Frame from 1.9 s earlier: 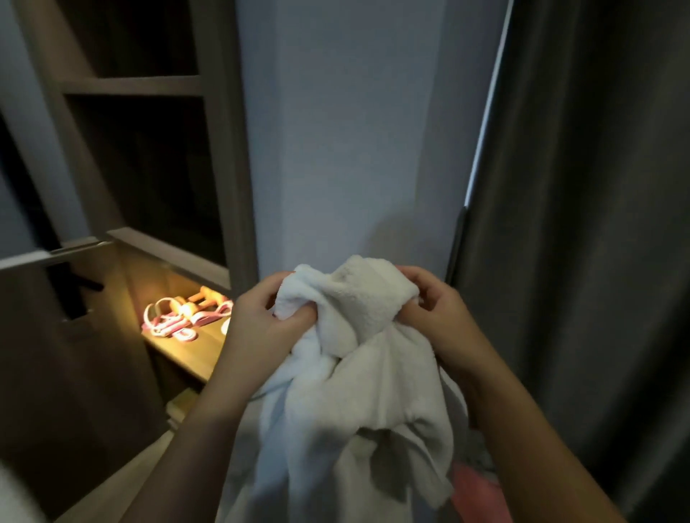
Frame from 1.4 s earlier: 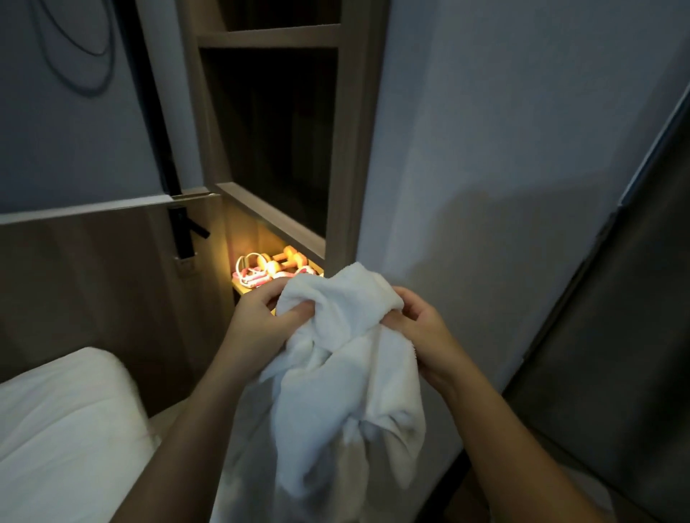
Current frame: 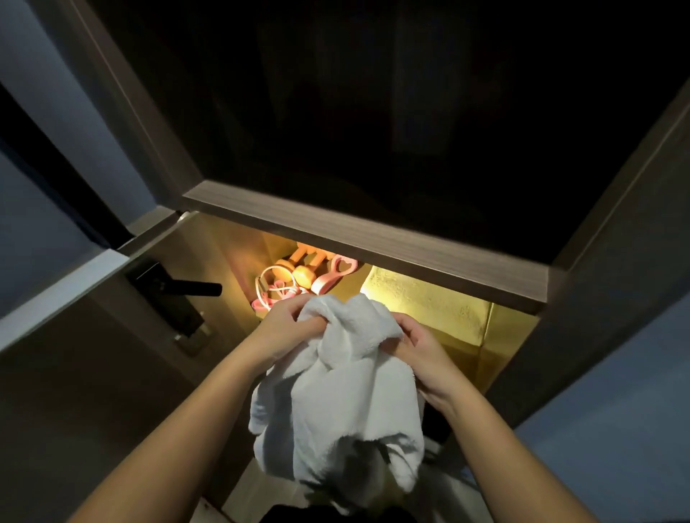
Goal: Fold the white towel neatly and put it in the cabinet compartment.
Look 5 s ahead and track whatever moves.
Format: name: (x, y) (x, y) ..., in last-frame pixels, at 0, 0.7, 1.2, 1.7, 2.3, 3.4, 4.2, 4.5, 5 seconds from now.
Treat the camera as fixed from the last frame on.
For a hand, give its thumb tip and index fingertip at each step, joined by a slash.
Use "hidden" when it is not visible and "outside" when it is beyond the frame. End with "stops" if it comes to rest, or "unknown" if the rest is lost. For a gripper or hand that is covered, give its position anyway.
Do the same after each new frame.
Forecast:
white towel: (337, 394) outside outside outside outside outside outside outside outside
left hand: (337, 314)/(338, 305) (276, 476)/(280, 480) outside outside outside/(306, 487) (306, 501)/(303, 512) (313, 459)/(318, 475) outside/(302, 494) (300, 428)/(307, 428)
right hand: (369, 336)/(371, 319) outside/(319, 480) outside outside outside/(347, 498) (324, 515)/(323, 508) (307, 515)/(312, 500) (353, 501)/(351, 514) (257, 516)/(292, 456)

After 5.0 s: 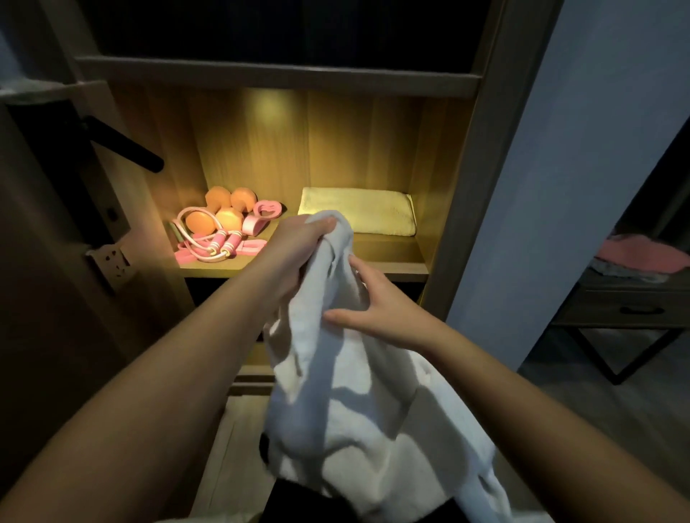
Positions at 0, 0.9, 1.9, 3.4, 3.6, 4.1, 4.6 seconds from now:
white towel: (356, 399) (385, 326) (396, 414) (354, 412) (340, 410) (345, 412) (323, 391)
left hand: (332, 223)/(337, 226) (271, 175)/(247, 187) (409, 326)/(395, 319) (353, 320)/(353, 317) (292, 299)/(292, 299) (365, 312)/(366, 293) (286, 297)/(280, 282)
right hand: (321, 311)/(332, 253) (464, 237)/(457, 234) (410, 269)/(416, 273) (372, 329)/(384, 343) (406, 344)/(411, 355) (371, 310)/(367, 315) (425, 307)/(410, 304)

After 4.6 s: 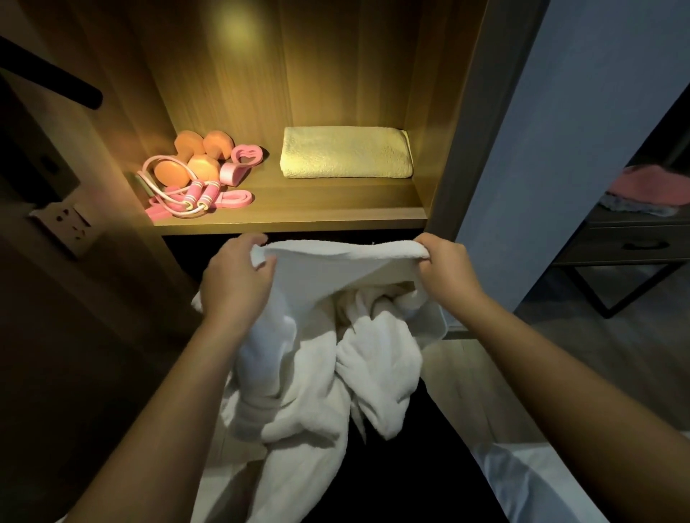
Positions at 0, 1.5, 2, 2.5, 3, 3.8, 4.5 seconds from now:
white towel: (318, 350) (329, 346) (311, 312) (357, 284) (367, 288) (347, 276) (380, 284)
left hand: (271, 254)/(262, 237) (335, 235)/(337, 203) (228, 160)/(250, 161) (326, 192)/(300, 159) (313, 153)/(317, 180) (220, 156)/(238, 174) (305, 157)/(307, 185)
right hand: (425, 256)/(409, 253) (380, 229)/(360, 217) (394, 236)/(387, 225) (387, 74)/(377, 75) (367, 94)/(368, 90) (502, 131)/(473, 120) (421, 159)/(431, 166)

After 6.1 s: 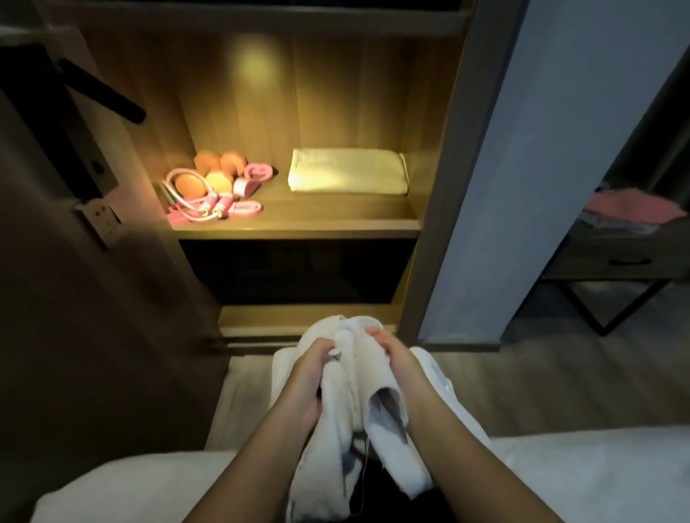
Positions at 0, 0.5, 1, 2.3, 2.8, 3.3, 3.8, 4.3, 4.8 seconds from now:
white towel: (356, 399) (349, 388) (338, 391) (339, 369) (344, 373) (358, 361) (380, 196) (393, 99) (381, 112)
left hand: (344, 345)/(352, 349) (327, 346)/(336, 343) (324, 346)/(332, 350) (336, 315)/(343, 323) (331, 335)/(338, 328) (349, 305)/(354, 301) (360, 72)/(371, 81) outside outside
right hand: (370, 333)/(360, 331) (336, 347)/(342, 326) (348, 338)/(350, 333) (343, 314)/(343, 320) (343, 317)/(354, 325) (353, 285)/(365, 287) (377, 3)/(394, 6) outside outside

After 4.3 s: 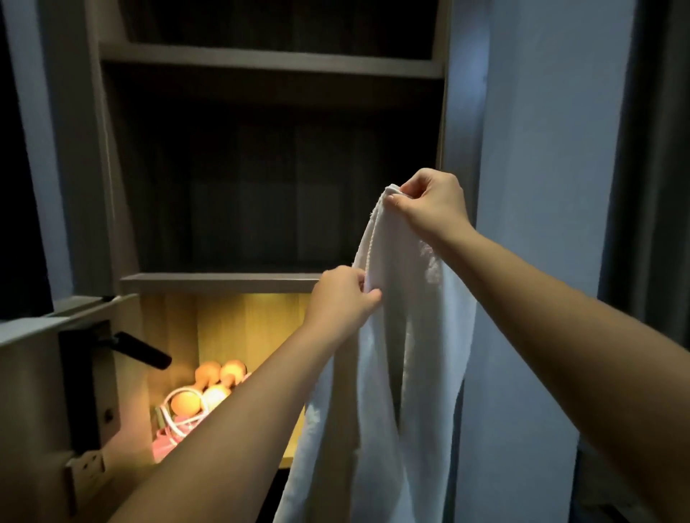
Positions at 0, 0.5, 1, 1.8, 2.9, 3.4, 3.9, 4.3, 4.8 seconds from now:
white towel: (388, 377) (379, 389) (405, 464) outside outside outside outside outside outside
left hand: (375, 289)/(361, 305) (346, 257)/(345, 277) (381, 416)/(378, 433) outside outside outside outside outside outside
right hand: (385, 190)/(395, 195) (418, 232)/(411, 234) (459, 287)/(451, 294) outside outside outside outside outside outside

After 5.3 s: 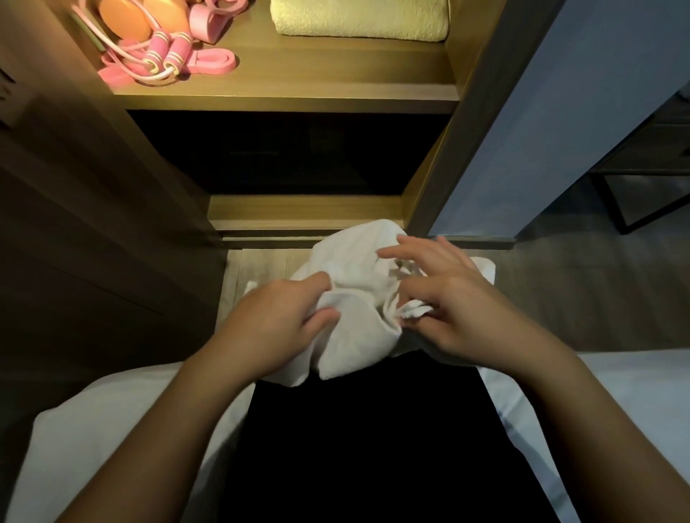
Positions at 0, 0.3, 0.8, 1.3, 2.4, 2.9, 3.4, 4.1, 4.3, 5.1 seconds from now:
white towel: (356, 302) (338, 274) (368, 286) (361, 295) (347, 319) (340, 314) (344, 310) (346, 311) (344, 312) (364, 300)
left hand: (341, 307)/(330, 300) (259, 230)/(251, 215) (375, 276)/(362, 275) (326, 312)/(309, 325) (317, 372)/(302, 368) (219, 354)/(217, 348) (221, 354)/(216, 355) (225, 358)/(225, 367) (222, 358)/(219, 365) (335, 313)/(332, 310)
right hand: (396, 320)/(402, 324) (431, 287)/(446, 296) (367, 301)/(376, 309) (395, 306)/(404, 309) (356, 338)/(361, 333) (371, 318)/(378, 314) (373, 309)/(381, 308) (374, 312)/(384, 309) (374, 313)/(384, 312) (341, 324)/(342, 323)

